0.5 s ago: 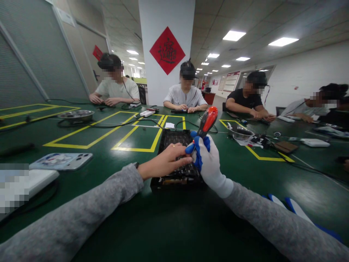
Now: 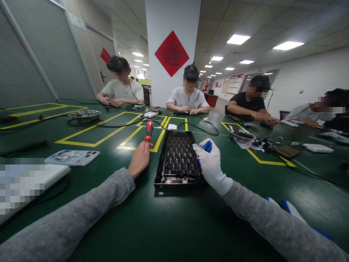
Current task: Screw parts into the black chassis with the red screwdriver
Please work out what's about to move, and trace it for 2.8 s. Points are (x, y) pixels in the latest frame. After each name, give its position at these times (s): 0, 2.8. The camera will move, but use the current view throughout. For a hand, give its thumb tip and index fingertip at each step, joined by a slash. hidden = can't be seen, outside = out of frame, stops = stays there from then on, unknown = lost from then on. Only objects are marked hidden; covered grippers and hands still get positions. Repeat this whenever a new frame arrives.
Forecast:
red-handled screwdriver: (148, 135) (153, 152)
black chassis: (179, 160) (264, 174)
left hand: (148, 141)/(152, 145) (153, 156)/(148, 165)
right hand: (197, 141)/(204, 147) (274, 172)/(274, 172)

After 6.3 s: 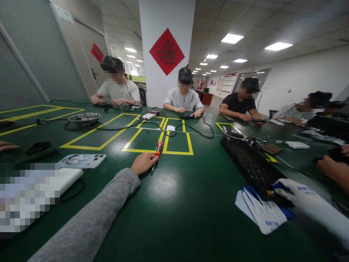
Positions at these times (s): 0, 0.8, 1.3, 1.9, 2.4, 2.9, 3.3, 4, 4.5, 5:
red-handled screwdriver: (158, 153) (158, 153) (158, 151) (156, 152) (159, 141) (213, 147) (203, 152) stops
black chassis: (252, 166) (256, 167) (259, 167) (200, 172) (181, 162) stops
small brass-colored metal part: (272, 193) (177, 154) stops
left hand: (159, 157)/(153, 165) (159, 157)/(153, 165) (160, 156)/(154, 164) (158, 156)/(153, 163) (161, 148)/(157, 157) (168, 148)/(165, 141) (166, 155)/(168, 144) (164, 146)/(162, 141) stops
right hand: (277, 189)/(275, 190) (266, 164)/(265, 159) (274, 160)/(274, 166) (217, 166)/(218, 169) (195, 153)/(198, 156) (207, 144)/(207, 147) (201, 151)/(203, 149) (208, 148)/(210, 153) (204, 146)/(204, 149) (203, 146)/(204, 149)

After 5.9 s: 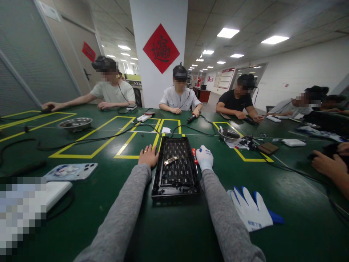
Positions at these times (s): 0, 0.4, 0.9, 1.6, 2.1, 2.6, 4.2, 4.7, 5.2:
right hand: (198, 150)/(199, 152) (198, 150)/(199, 152) (199, 149)/(202, 153) (198, 153)/(199, 153) (200, 152)/(200, 153) (201, 152)/(205, 150) (185, 132)/(185, 130) (178, 152)/(187, 159) (175, 157)/(173, 153)

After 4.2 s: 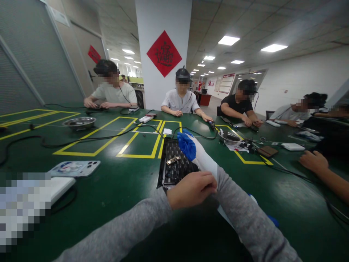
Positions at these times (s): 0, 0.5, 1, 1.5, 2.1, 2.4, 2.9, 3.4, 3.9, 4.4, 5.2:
small brass-colored metal part: (173, 160) (173, 160) (171, 161) (173, 160) (174, 163) (171, 171) (170, 181) stops
left hand: (217, 190)/(216, 192) (160, 153)/(160, 159) (164, 160)/(164, 161) (167, 157)/(166, 163) (170, 160)/(167, 167) (163, 156)/(167, 151) stops
right hand: (187, 132)/(187, 131) (180, 151)/(188, 159) (176, 156)/(174, 153) (179, 156)/(179, 156) (179, 164)/(176, 160) (179, 169)/(176, 169) (176, 180)/(174, 179) (177, 182)/(176, 181) stops

